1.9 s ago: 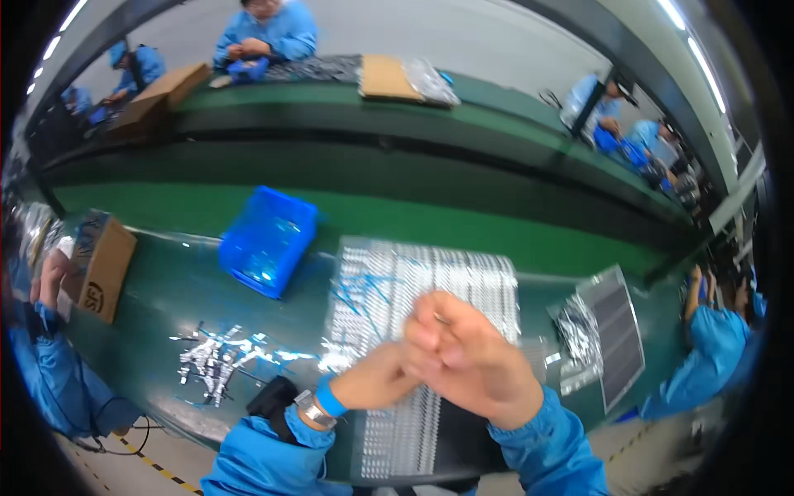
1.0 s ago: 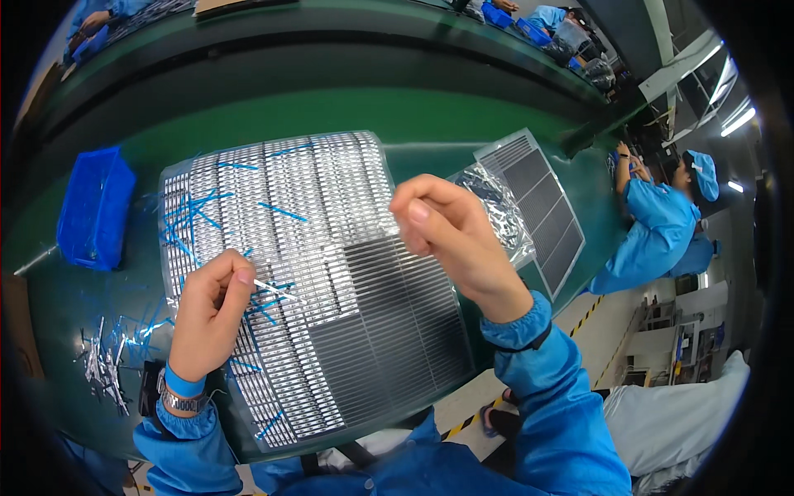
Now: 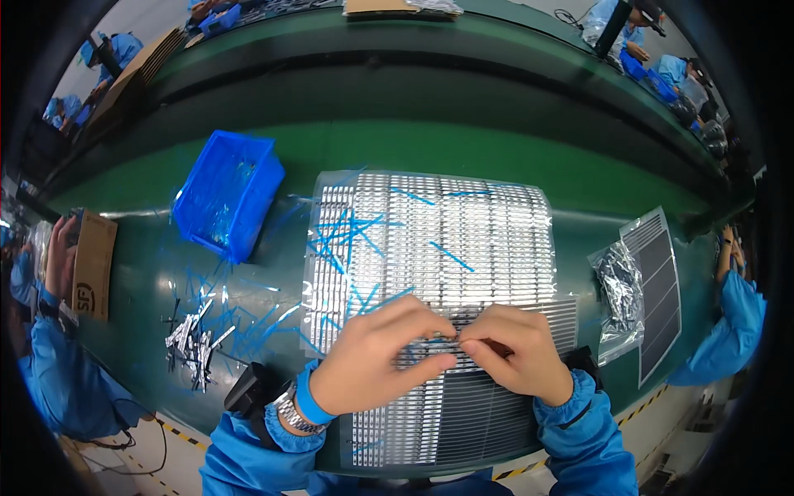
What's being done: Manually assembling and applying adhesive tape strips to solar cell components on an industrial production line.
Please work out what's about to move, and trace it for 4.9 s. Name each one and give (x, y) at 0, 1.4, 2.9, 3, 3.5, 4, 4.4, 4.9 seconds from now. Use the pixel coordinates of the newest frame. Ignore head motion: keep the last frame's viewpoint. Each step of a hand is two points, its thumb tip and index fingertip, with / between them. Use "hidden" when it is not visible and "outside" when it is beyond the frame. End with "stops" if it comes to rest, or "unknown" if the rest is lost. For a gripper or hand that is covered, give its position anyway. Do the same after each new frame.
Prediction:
thin silver strip: (447, 339) (473, 373) (460, 327) (471, 325) (480, 335) (476, 308) (482, 292) (481, 282)
left hand: (447, 349)/(447, 333) (455, 373)/(458, 364) (435, 342)/(433, 341) (441, 335)/(437, 334) (446, 344)/(444, 341) (428, 318)/(421, 322) (146, 360)/(114, 326) outside/(360, 442)
right hand: (464, 348)/(464, 339) (474, 376)/(472, 369) (480, 347)/(480, 318) (494, 341)/(499, 313) (499, 331)/(502, 322) (515, 303)/(520, 298) (510, 296)/(513, 290) (511, 288)/(513, 284)

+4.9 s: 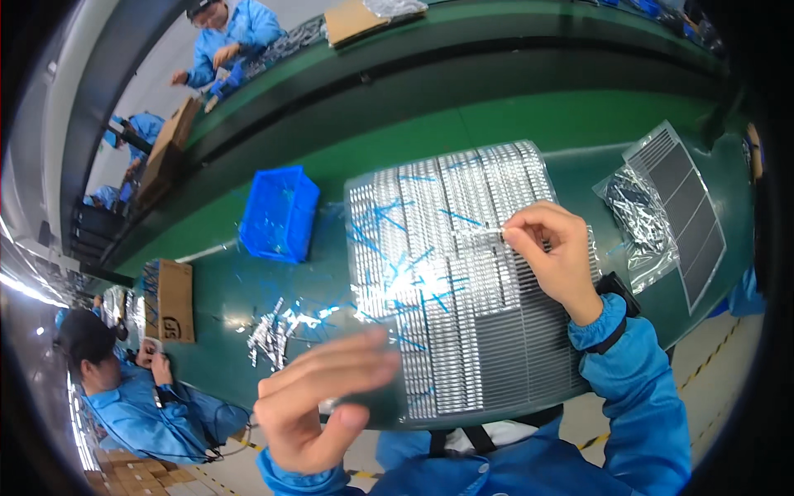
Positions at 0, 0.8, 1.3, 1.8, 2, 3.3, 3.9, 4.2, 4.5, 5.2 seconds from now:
thin silver strip: (481, 233) hidden hidden (507, 226) (522, 302) (504, 329) stops
left hand: (359, 402)/(363, 350) (183, 246)/(313, 147) (170, 290)/(242, 121) (330, 297)/(409, 246) (436, 315)/(431, 304) (458, 348)/(466, 334) (458, 349)/(466, 334) (458, 350)/(466, 334) (457, 351)/(465, 334) (462, 357)/(482, 329)
right hand: (509, 232)/(511, 228) (506, 240)/(510, 235) (505, 243)/(509, 239) (524, 236)/(527, 231) (543, 302)/(546, 298) (537, 332)/(537, 320) (537, 331)/(535, 320) (536, 331)/(533, 318) (534, 330)/(530, 317) (527, 328)/(526, 316)

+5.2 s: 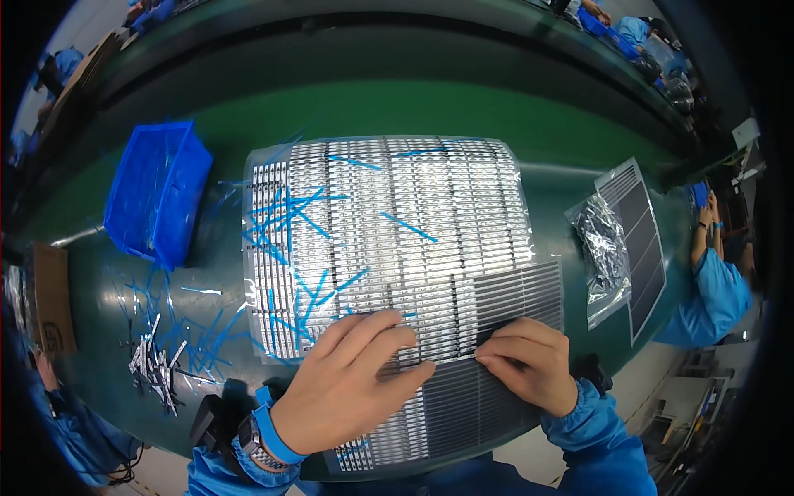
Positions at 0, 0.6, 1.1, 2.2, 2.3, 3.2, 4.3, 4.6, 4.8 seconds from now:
left hand: (404, 397)/(433, 369) (420, 405)/(443, 370) (432, 407)/(453, 367) unknown
right hand: (479, 361)/(480, 350) (478, 362)/(479, 350) (480, 353)/(482, 335) (633, 331)/(618, 289) (633, 330)/(618, 286) unknown

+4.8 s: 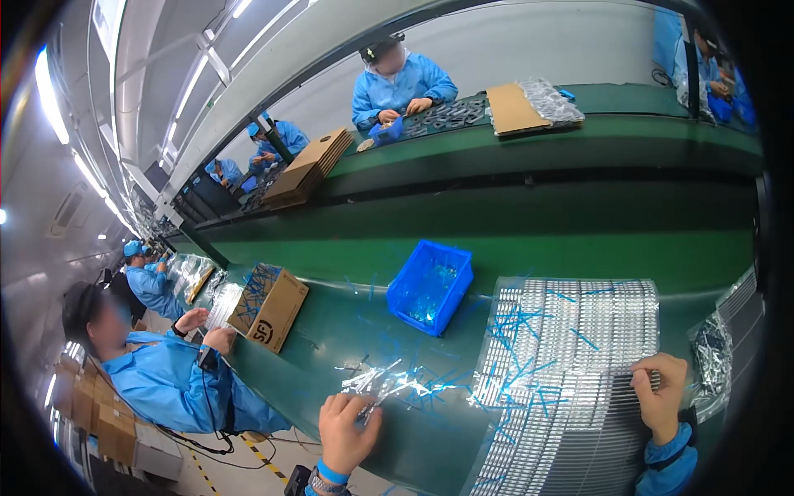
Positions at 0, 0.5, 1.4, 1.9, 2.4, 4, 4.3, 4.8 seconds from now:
thin silver strip: hidden hidden hidden hidden (596, 409) (602, 411) (609, 425) (608, 424)
left hand: (380, 414)/(378, 404) (397, 406)/(399, 402) (398, 409)/(396, 408) (491, 430)/(497, 424) (584, 413)/(590, 402) (595, 417)/(593, 409) (595, 428)/(599, 420) (590, 434)/(589, 432)
right hand: (634, 369)/(635, 370) (632, 372)/(632, 371) (626, 376)/(626, 370) (628, 376)/(628, 369) (601, 412)/(602, 406) (606, 415)/(607, 406) (611, 418)/(611, 415) (606, 417)/(607, 412)

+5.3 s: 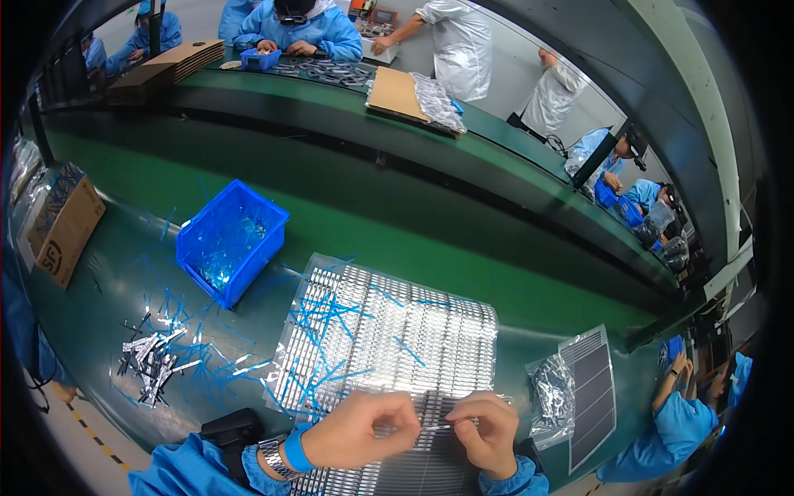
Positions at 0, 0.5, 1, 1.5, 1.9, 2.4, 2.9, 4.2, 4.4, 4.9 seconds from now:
thin silver strip: (435, 428) (443, 438) (440, 447) (435, 423) (440, 420) (441, 392) (457, 404) (409, 460) stops
left hand: (416, 436)/(410, 432) (422, 445)/(421, 439) (426, 454)/(425, 450) (415, 434)/(411, 432) (420, 430)/(420, 427) (206, 278)/(201, 255) (293, 380)/(297, 361) (368, 461)/(375, 443) (373, 465)/(380, 445) (376, 464)/(383, 444)
right hand: (452, 422)/(451, 415) (449, 432)/(446, 433) (437, 432)/(438, 429) (448, 421)/(456, 415) (458, 411)/(465, 412) (466, 399)/(469, 399) (473, 391)/(477, 395) (437, 467)/(440, 462) stops

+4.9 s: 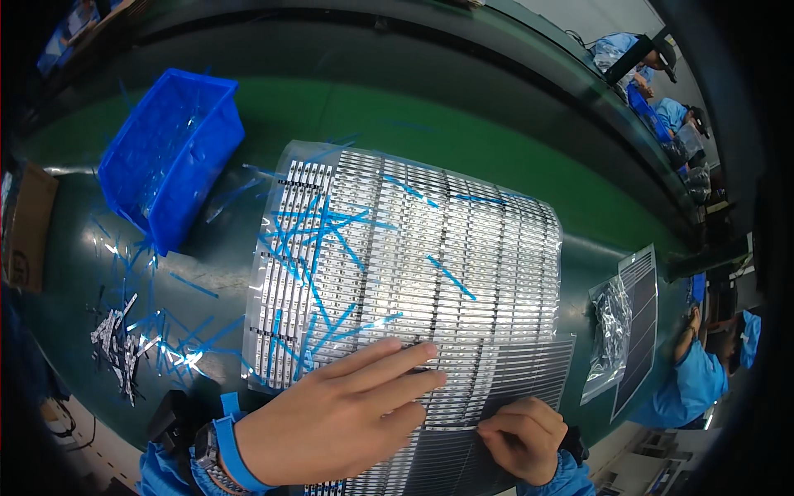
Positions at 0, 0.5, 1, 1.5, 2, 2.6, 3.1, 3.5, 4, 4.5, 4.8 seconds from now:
left hand: (410, 448)/(418, 418) (406, 445)/(415, 414) (405, 448)/(424, 426) (397, 459)/(418, 437) (403, 460)/(424, 437) (404, 467)/(445, 435) (421, 463)/(462, 433) (417, 470)/(452, 434) (429, 453)/(443, 427) (147, 349)/(138, 340) (159, 327)/(157, 325)
right hand: (479, 428)/(486, 425) (475, 428)/(481, 424) (469, 428)/(474, 422) (466, 429)/(473, 422) (464, 428)/(472, 421) (465, 428)/(471, 422) (472, 423)/(478, 412) (474, 416)/(488, 402) (485, 404)/(500, 392) (519, 429)/(525, 420) (505, 419)/(510, 405)

